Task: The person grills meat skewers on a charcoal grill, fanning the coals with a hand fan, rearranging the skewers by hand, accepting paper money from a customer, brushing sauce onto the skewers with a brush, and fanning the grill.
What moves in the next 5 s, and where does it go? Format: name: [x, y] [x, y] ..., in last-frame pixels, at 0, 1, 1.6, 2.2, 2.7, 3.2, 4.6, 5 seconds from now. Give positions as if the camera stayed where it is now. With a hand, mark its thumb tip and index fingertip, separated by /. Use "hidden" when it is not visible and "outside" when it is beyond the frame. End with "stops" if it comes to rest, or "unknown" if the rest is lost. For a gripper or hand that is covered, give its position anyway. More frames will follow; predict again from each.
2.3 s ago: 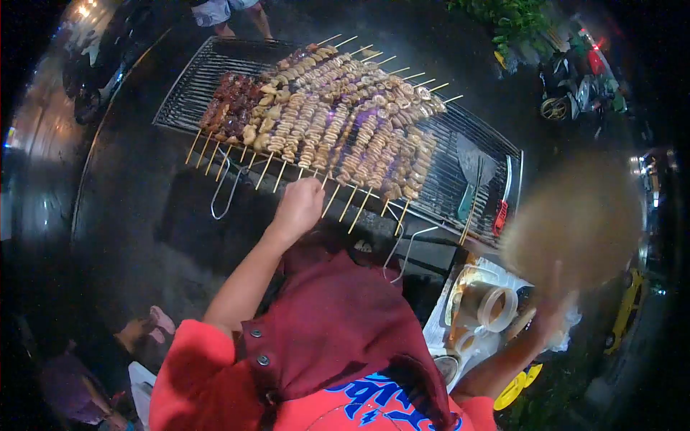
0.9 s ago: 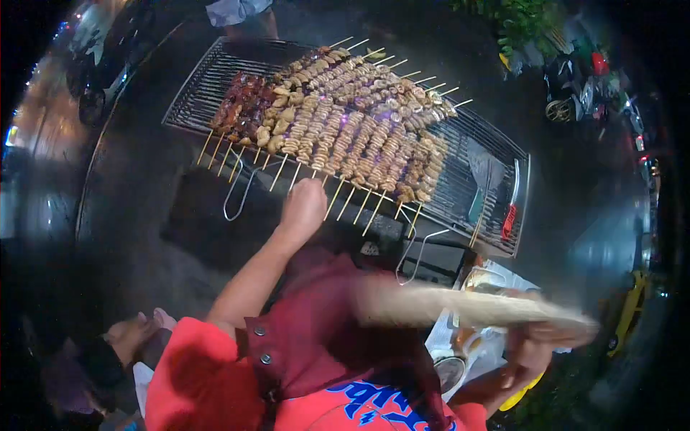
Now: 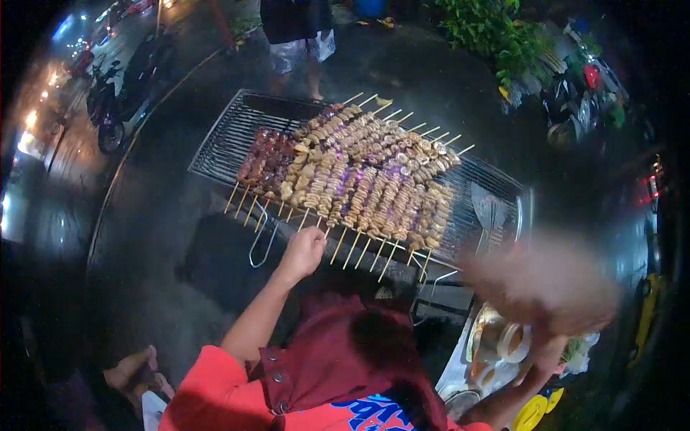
woven hand fan: [541, 282] [586, 258] [585, 296] [564, 279] [471, 326] [485, 259] [567, 273] [402, 334]
left hand: [324, 239]/[320, 239] [317, 232]/[312, 235] [306, 231]/[298, 231] [299, 227]/[297, 231] [299, 228]/[295, 231] [285, 217]/[284, 220] [280, 208]/[279, 212] [269, 208]/[268, 212]
right hand: [566, 321]/[559, 303] [572, 314]/[567, 307] [555, 344]/[550, 329] [523, 353]/[542, 334] [525, 332]/[542, 314] [505, 326]/[531, 310] [537, 324]/[555, 314] [527, 330]/[538, 316]

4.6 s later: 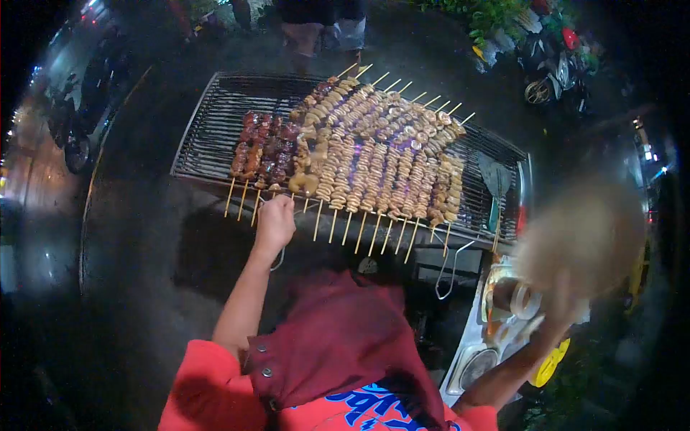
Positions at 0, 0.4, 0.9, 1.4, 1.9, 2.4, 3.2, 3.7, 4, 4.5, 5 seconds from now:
woven hand fan: [580, 241] [440, 314] [586, 231] [588, 198] [429, 383] [364, 388] [386, 381] [397, 384] stops
skewer of ring-shaped meat pieces: [443, 139] [443, 139] [443, 139] [443, 139] [443, 139] [428, 128] [421, 133] [428, 147] stops
skewer of curled meat pieces: hidden hidden hidden hidden [452, 128] [452, 128] [452, 128] [426, 123] [415, 130] [417, 138] [417, 138]
left hand: [290, 202]/[288, 206] [280, 204]/[278, 208] [346, 233]/[335, 216] [326, 230]/[312, 204] [443, 256]/[437, 243] [336, 344]/[332, 343] [366, 337]/[361, 334] [378, 344]/[366, 339] [379, 344]/[367, 339] [385, 344]/[372, 341] [378, 347]/[369, 343]
right hand: [559, 289]/[571, 278] [553, 296]/[559, 282] [574, 274]/[575, 266] [550, 294]/[553, 270] [456, 362]/[430, 374] [459, 108]/[451, 105] [455, 111]/[452, 111] [445, 102]/[440, 100] [440, 108]/[434, 106] [445, 111]/[441, 109] [437, 100]/[433, 97]

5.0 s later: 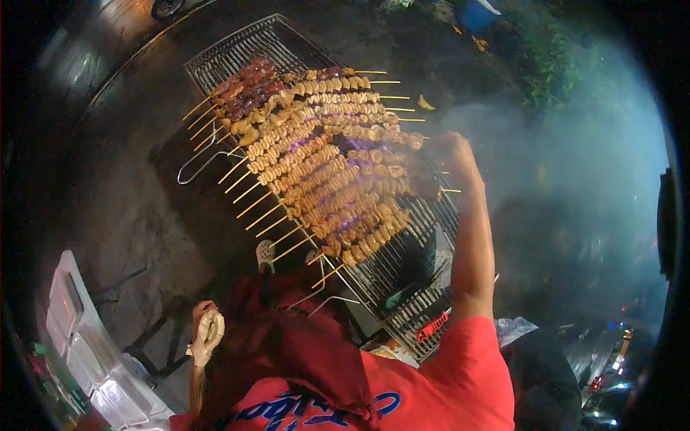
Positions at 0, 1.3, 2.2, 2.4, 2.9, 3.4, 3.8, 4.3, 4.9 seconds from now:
woven hand fan: [202, 358] [210, 358] [216, 360] [215, 361] [224, 360] [223, 361] [231, 363] [234, 364] [208, 341]
coiled intestine skewer: [384, 137] [369, 157] hidden hidden hidden hidden hidden hidden hidden
left hand: [214, 316]/[211, 307] [213, 315]/[213, 311] [211, 313]/[214, 311] [211, 312]/[214, 312] [217, 309]/[218, 310] [211, 308]/[214, 309] [219, 313]/[220, 313] [221, 319]/[221, 319] [199, 294]/[201, 295]
right hand: [433, 149]/[431, 144] [416, 123]/[412, 118] [401, 106]/[404, 104] [397, 108]/[398, 105] [395, 114]/[400, 112] [391, 100]/[392, 92] [388, 85]/[389, 80] [376, 93]/[376, 86] [397, 79]/[397, 78]

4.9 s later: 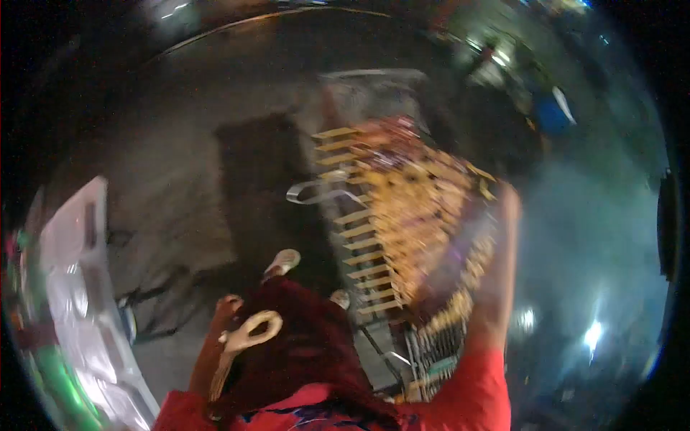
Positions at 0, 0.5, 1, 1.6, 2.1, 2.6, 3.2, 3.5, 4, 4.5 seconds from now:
woven hand fan: [232, 347] [162, 288] outside [369, 430] outside outside [458, 419] [467, 387] [504, 410] outside
coiled intestine skewer: hidden hidden hidden hidden [409, 229] [409, 229] [408, 227] [409, 231] [418, 247] [418, 247]
coiled intestine skewer: hidden hidden hidden hidden hidden hidden [416, 244] [416, 244] [422, 258] [414, 245]
left hand: [240, 301]/[241, 301] [269, 256]/[264, 258] [293, 159]/[298, 170] [324, 189]/[327, 197] [317, 184]/[320, 193] [346, 231]/[351, 226] [361, 244]/[356, 243] [364, 254]/[363, 248] [363, 259]/[363, 258] [375, 271]/[370, 267]
right hand: [500, 187]/[499, 184] [189, 284]/[193, 284] outside [316, 430]/outside outside outside outside outside outside outside

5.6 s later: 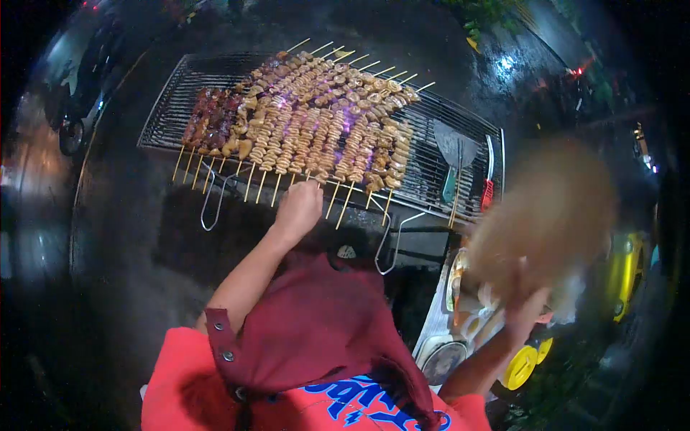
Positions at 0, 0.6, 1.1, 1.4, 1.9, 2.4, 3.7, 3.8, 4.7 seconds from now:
woven hand fan: [544, 221] [482, 275] [281, 341] [335, 363] [411, 372] [473, 398] [488, 378] [464, 380] [571, 278]
large yellow jar lid: [520, 367] [520, 367] [520, 367] [520, 367] [520, 367] [541, 385] [521, 366] [526, 368] [529, 374]
folded yellow and purple banknotes: hidden hidden [582, 263] [582, 263] [551, 271] [543, 364] hidden hidden hidden
left hand: [320, 190]/[314, 195] [334, 194]/[327, 202] [476, 201]/[513, 184] [557, 260]/[540, 289] [553, 270]/[549, 261] [543, 358]/[541, 351] [536, 321]/[542, 308] [529, 322]/[533, 306] [358, 196]/[344, 191]
right hand: [529, 267]/[542, 254] [536, 286]/[543, 270] [344, 346]/[347, 339] [380, 377]/[366, 354] [519, 379]/[528, 374] [533, 395]/[542, 393] [518, 370]/[521, 368] [521, 372]/[532, 369] [543, 317]/[540, 304]

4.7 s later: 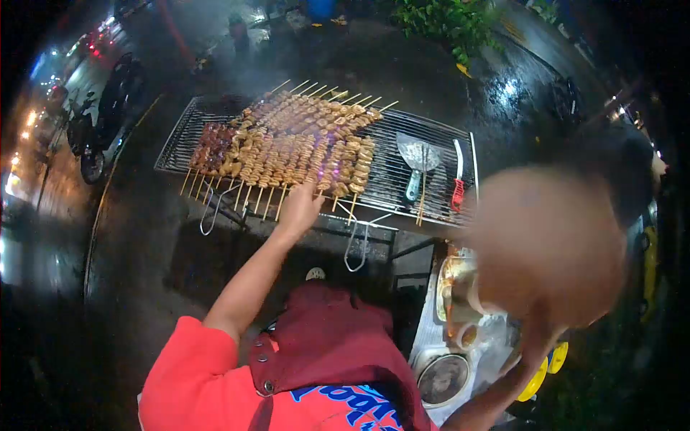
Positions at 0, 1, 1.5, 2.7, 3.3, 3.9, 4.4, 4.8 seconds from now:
woven hand fan: [548, 246] [385, 346] [347, 337] [455, 381] [512, 360] [508, 356] [496, 345] [496, 340]
large yellow jar lid: [533, 379] [533, 379] [533, 379] [540, 384] [530, 422] [495, 401] stops
purple banknote: hidden hidden hidden [580, 310] [556, 347] [548, 376] [507, 376] [507, 376]
coiled intestine skewer: [317, 162] [329, 164] [334, 159] hidden hidden hidden hidden hidden
left hand: [323, 199]/[311, 197] [335, 198]/[329, 202] [331, 188]/[319, 195] [578, 289]/[574, 305] [550, 345]/[547, 344] [548, 345]/[551, 338] [532, 361]/[536, 349] [533, 360]/[536, 350]
right hand: [523, 294]/[519, 284] [468, 322]/[467, 302] [497, 327]/[506, 308] [535, 384]/[544, 382] [520, 422]/[524, 425] [544, 386]/[549, 381] [505, 378]/[504, 379] [488, 374]/[488, 374]

